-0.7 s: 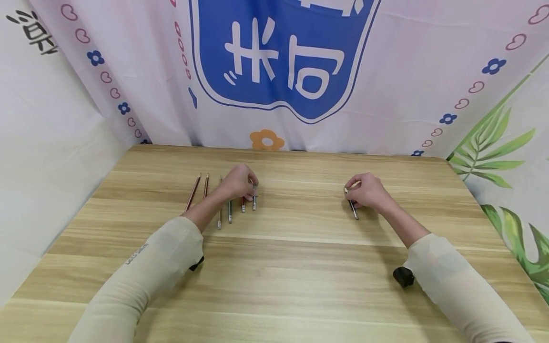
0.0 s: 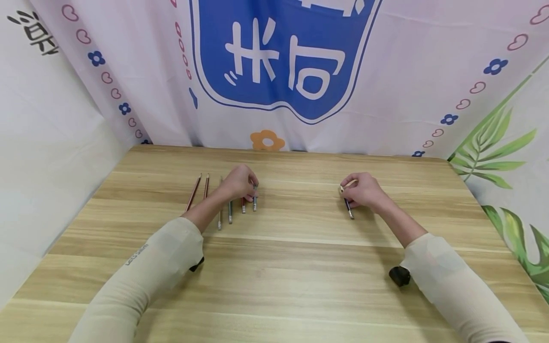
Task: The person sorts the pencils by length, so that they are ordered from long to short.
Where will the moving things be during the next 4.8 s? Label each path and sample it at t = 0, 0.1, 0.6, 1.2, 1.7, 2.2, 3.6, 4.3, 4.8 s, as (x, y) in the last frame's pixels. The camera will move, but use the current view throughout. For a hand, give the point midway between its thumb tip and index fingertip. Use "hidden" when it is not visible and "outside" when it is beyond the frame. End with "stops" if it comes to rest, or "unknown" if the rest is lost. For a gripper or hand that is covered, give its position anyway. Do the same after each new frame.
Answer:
short dark blue pencil: (347, 205) (346, 204) (339, 203) (330, 201) (323, 201) (316, 201) (303, 198) (293, 198) (284, 198)
right hand: (333, 191) (332, 190) (326, 188) (318, 187) (311, 187) (305, 187) (292, 185) (282, 186) (273, 186)

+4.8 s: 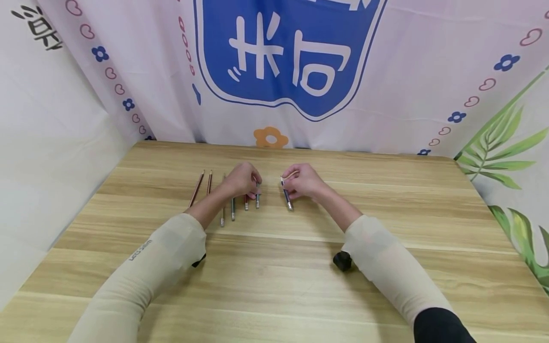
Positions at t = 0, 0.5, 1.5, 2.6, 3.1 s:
short dark blue pencil: (287, 195) (280, 195) (271, 195) stops
right hand: (276, 183) (269, 183) (262, 182) stops

